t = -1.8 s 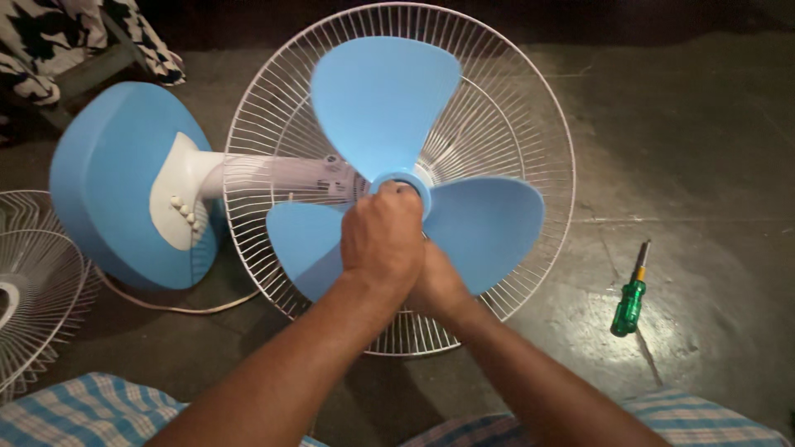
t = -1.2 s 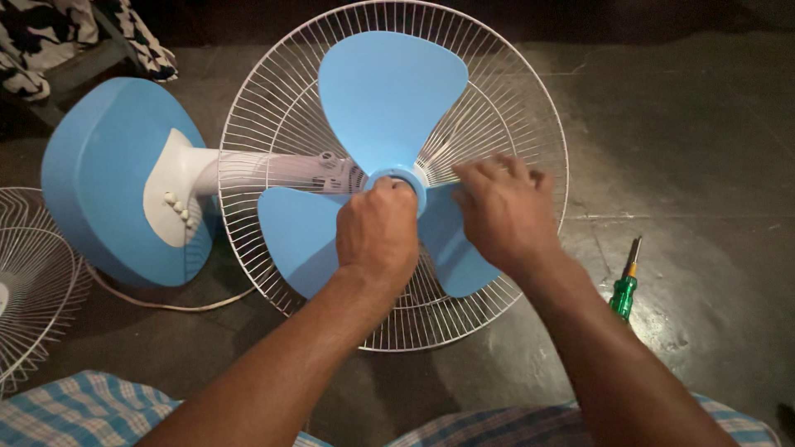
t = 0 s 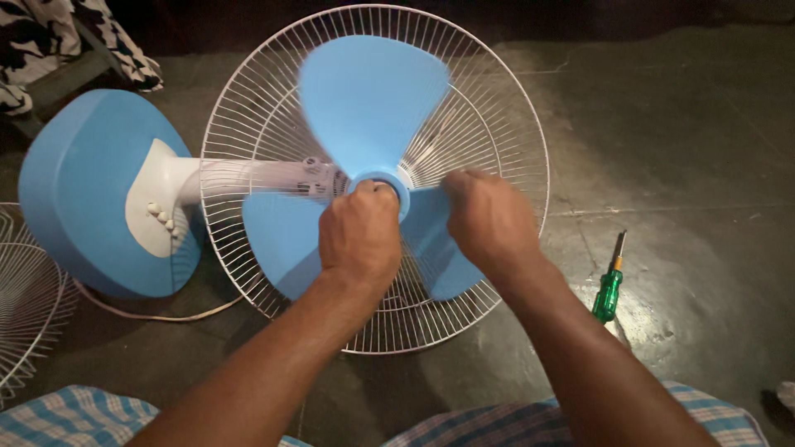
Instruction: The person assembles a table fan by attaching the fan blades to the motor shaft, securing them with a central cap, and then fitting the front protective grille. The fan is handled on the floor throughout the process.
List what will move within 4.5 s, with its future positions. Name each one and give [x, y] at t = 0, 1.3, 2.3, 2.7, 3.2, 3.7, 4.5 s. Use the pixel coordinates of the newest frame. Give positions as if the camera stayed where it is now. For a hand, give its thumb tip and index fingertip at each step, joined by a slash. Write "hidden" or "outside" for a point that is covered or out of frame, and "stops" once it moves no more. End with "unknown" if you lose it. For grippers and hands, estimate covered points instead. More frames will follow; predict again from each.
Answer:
right hand: [456, 200]/[448, 188] [439, 246]/[438, 250] [465, 206]/[457, 197] [377, 288]/[384, 270] [435, 202]/[438, 169] [460, 241]/[447, 230] [435, 205]/[444, 169]

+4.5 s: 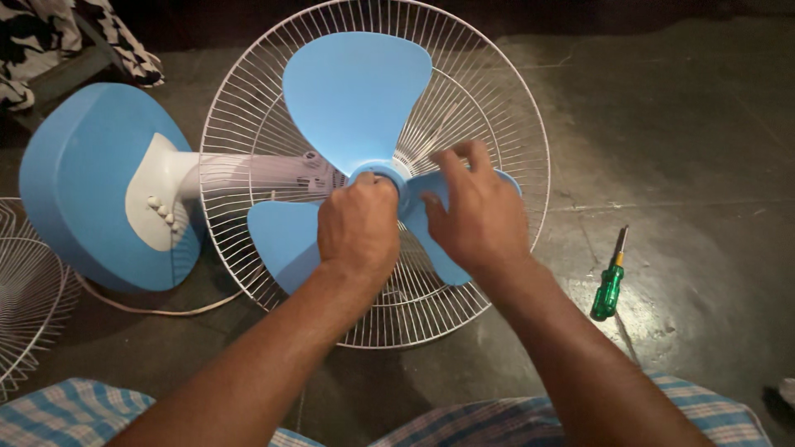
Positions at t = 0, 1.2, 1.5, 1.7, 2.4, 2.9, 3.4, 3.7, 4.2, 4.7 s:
left hand: [377, 203]/[381, 200] [374, 199]/[376, 201] [375, 202]/[378, 201] [378, 201]/[378, 200] [386, 199]/[378, 199] [374, 201]/[377, 200] [390, 199]/[379, 200] [392, 199]/[381, 199] [378, 202]/[379, 198] [378, 202]/[379, 197]
right hand: [429, 201]/[438, 165] [385, 267]/[399, 267] [427, 197]/[423, 153] [448, 185]/[433, 171] [379, 269]/[393, 260] [432, 196]/[431, 158] [457, 220]/[446, 208] [422, 260]/[417, 258] [405, 218]/[409, 206] [433, 186]/[429, 173]

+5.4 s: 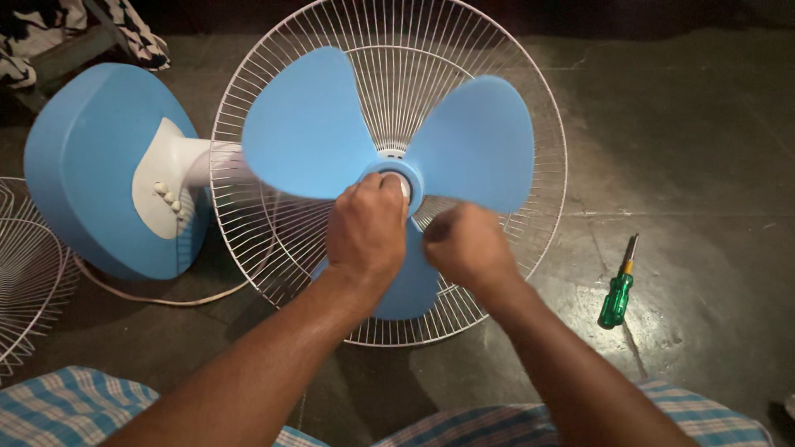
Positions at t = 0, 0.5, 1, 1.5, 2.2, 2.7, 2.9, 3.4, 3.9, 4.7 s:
left hand: [402, 199]/[392, 195] [399, 198]/[389, 190] [379, 211]/[383, 191] [381, 198]/[374, 174] [397, 193]/[374, 176] [406, 187]/[374, 181] [385, 192]/[370, 176] [398, 202]/[377, 175] [393, 214]/[377, 175] [402, 192]/[371, 188]
right hand: [435, 245]/[428, 237] [392, 257]/[395, 247] [453, 183]/[451, 150] [463, 176]/[453, 158] [457, 234]/[445, 229] [419, 257]/[417, 253] [421, 224]/[431, 215] [433, 219]/[442, 158] [437, 190]/[427, 145] [454, 193]/[441, 175]

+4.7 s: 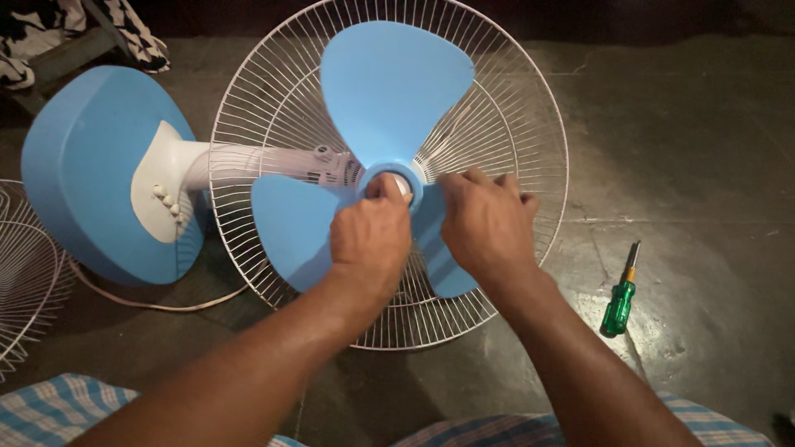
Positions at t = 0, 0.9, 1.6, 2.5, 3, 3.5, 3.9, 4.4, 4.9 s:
blue three-blade fan rotor: [390, 184] [392, 185] [388, 189] [396, 188] [392, 186] [381, 180] [374, 177] [381, 175] [381, 175]
white central blade cap: [394, 187] [394, 189] [388, 190] [396, 189] [392, 186] [379, 181] [373, 177] [379, 176] [379, 176]
table fan body with blue base and rear grille: [292, 168] [292, 168] [292, 168] [291, 163] [287, 161] [276, 154] [277, 149] [285, 145] [285, 145]
left hand: [403, 197]/[372, 193] [410, 192]/[375, 199] [321, 239]/[278, 194] [235, 222]/[54, 180] [235, 218]/[52, 171] [209, 220]/[28, 150] [217, 213]/[44, 145] [193, 234]/[15, 155] [103, 319]/outside
right hand: [455, 198]/[443, 181] [430, 227]/[442, 210] [501, 168]/[528, 141] [543, 234]/[560, 200] [536, 237]/[556, 207] [526, 238]/[547, 212] [522, 239]/[541, 211] [520, 248]/[579, 214] [357, 360]/[376, 300]

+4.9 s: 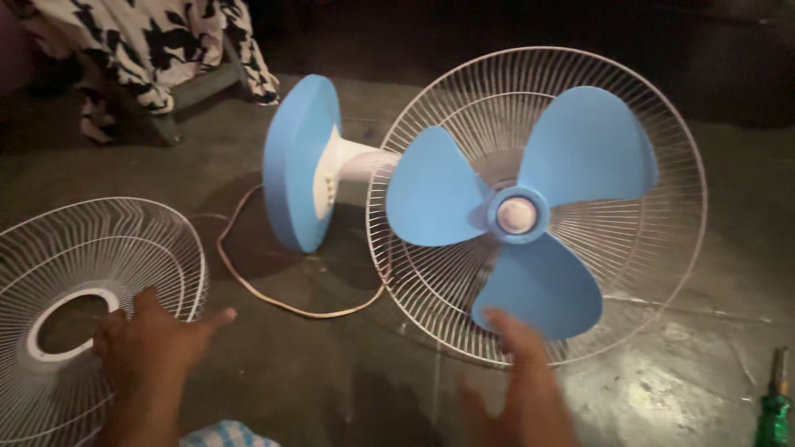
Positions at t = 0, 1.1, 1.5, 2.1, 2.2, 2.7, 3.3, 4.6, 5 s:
white wire front grille: [73, 324] [73, 324] [126, 323] [127, 298] [115, 294] [59, 268] [165, 271] [427, 278] [462, 273]
left hand: [230, 314]/[147, 295] [224, 287]/[223, 299] [41, 340]/outside outside outside outside [29, 307]/[75, 309] [248, 260]/[275, 270] [301, 273]/[310, 273]
right hand: [464, 382]/[496, 323] [261, 373]/[248, 324] [245, 395]/[242, 372] [209, 362]/[221, 343] [186, 356]/[203, 334] [280, 270]/[264, 289] [378, 272]/[359, 288] [611, 316]/[561, 310] [652, 302]/[601, 295]

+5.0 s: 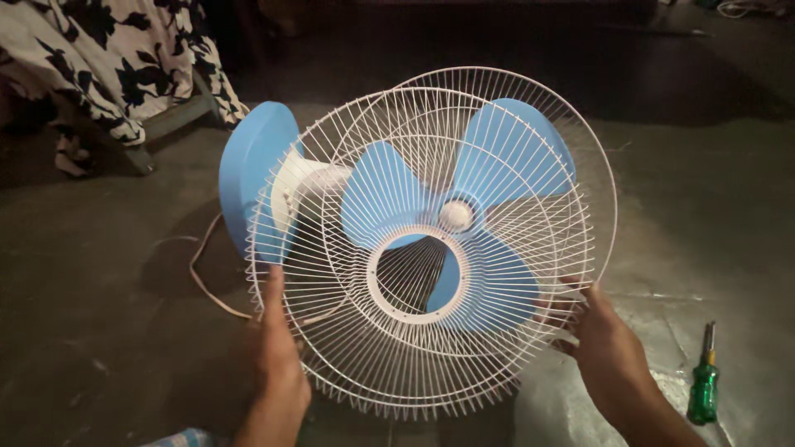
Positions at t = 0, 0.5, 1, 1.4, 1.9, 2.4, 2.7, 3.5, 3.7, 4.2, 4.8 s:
white wire front grille: [416, 266] [461, 246] [480, 221] [467, 217] [459, 212] stops
left hand: [275, 278]/[287, 280] [347, 277]/[340, 284] [386, 257]/[369, 252] [400, 267]/[360, 255] [393, 264]/[344, 255] [394, 257]/[365, 245] [398, 259]/[373, 248] [405, 268]/[344, 259] [399, 265]/[350, 255] [390, 262]/[354, 265] [378, 259]/[357, 258]
right hand: [595, 282]/[556, 281] [596, 255]/[593, 254] [618, 223]/[625, 215] [597, 213]/[615, 202] [601, 219]/[621, 188] [597, 225]/[623, 196] [596, 224]/[618, 191] [598, 221]/[626, 188] [601, 224]/[636, 196] [609, 222]/[630, 207] [611, 220]/[618, 204]

